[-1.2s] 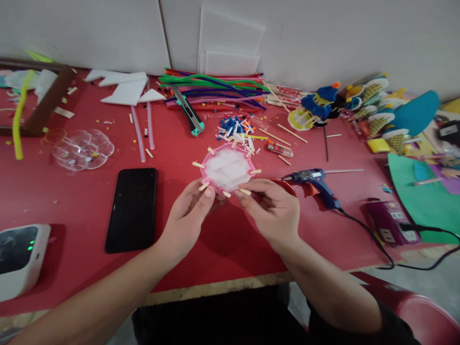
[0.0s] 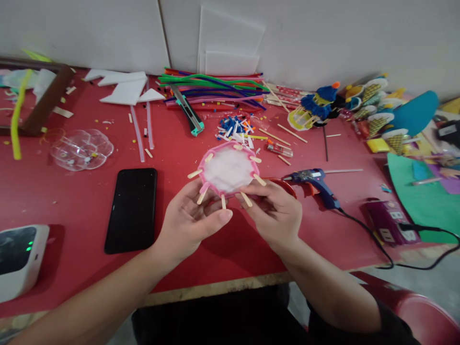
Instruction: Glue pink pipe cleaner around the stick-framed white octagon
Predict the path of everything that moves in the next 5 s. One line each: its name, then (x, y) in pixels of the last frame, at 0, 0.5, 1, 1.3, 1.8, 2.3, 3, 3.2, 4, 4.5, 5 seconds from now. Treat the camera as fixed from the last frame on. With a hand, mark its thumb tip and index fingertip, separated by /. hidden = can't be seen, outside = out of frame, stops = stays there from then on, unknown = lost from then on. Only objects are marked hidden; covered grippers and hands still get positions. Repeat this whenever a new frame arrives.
left hand: (233, 213)/(223, 181) (213, 195)/(212, 183) (219, 194)/(215, 189) (223, 195)/(215, 191) (225, 196)/(222, 198) (225, 198)/(220, 200) (223, 197)/(218, 199) (224, 198)/(218, 199) (223, 197)/(218, 195) (224, 195)/(217, 195) (210, 189)/(207, 189)
right hand: (240, 198)/(238, 192) (240, 195)/(238, 190) (239, 192)/(236, 189) (235, 190)/(232, 189) stops

